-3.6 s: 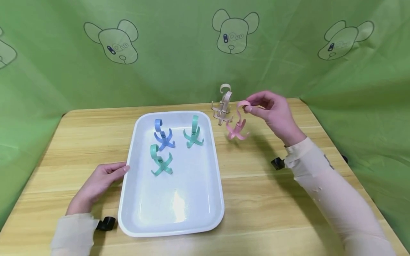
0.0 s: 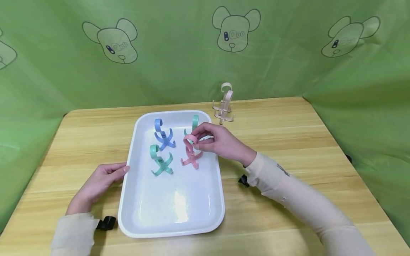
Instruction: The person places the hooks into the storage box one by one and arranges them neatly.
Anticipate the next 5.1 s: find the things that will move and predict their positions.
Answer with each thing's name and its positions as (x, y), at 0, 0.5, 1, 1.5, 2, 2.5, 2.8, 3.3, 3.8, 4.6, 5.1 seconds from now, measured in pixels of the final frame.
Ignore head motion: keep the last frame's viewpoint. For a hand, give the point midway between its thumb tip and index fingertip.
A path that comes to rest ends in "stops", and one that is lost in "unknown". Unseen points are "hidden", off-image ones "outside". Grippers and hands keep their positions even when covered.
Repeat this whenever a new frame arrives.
right hand: (204, 140) (212, 133) (221, 126) (231, 117) (243, 104) (245, 98) (245, 95) (241, 94) (240, 95) (243, 95) (246, 97)

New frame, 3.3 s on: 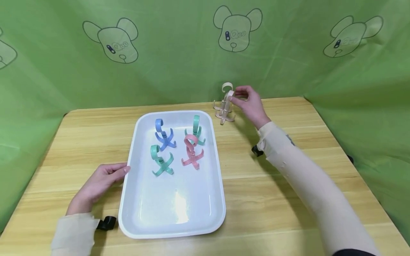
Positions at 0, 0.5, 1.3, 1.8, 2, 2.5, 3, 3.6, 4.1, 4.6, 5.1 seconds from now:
beige four-pronged hook: (227, 109) (226, 109) (230, 110) (234, 113) (236, 115) (235, 120) (234, 130) (223, 144) (211, 157) (195, 173) (181, 180)
right hand: (242, 94) (241, 95) (244, 95) (248, 97) (249, 98) (249, 103) (249, 113) (241, 128) (227, 143) (206, 158) (192, 166)

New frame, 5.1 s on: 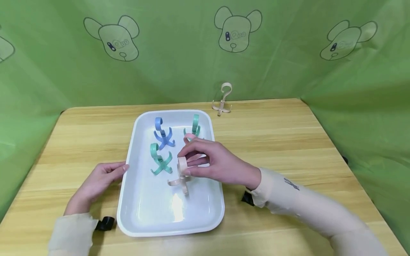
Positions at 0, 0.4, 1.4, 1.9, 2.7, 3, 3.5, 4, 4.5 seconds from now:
beige four-pronged hook: (182, 176) (175, 181) (163, 184) stops
right hand: (192, 164) (182, 172) (169, 177) (171, 175) (186, 166) (191, 167) (200, 161) (210, 154) (218, 147)

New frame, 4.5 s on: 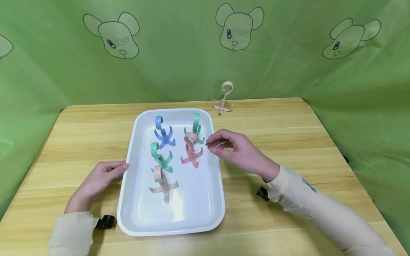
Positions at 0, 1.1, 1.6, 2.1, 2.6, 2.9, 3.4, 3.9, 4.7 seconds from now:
beige four-pronged hook: (224, 99) (224, 99) (224, 99) (224, 99) (224, 99) (224, 99) (225, 99) (229, 99) (234, 103)
right hand: (219, 146) (241, 113) (248, 102) (248, 93) (245, 87) (242, 86) (241, 87) (243, 86) (248, 87)

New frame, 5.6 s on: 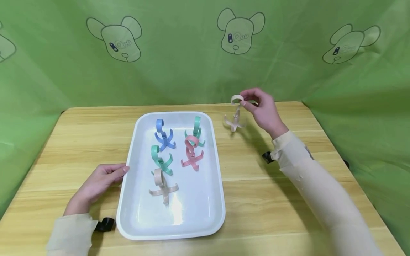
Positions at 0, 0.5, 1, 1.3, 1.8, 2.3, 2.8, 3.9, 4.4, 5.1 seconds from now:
beige four-pronged hook: (236, 114) (237, 123) (236, 130) (237, 133) (237, 141) (229, 154) (215, 164) (197, 181) (198, 183) (201, 183)
right hand: (250, 99) (251, 107) (250, 114) (252, 117) (254, 125) (245, 138) (230, 147) (210, 168) (213, 171) (213, 173)

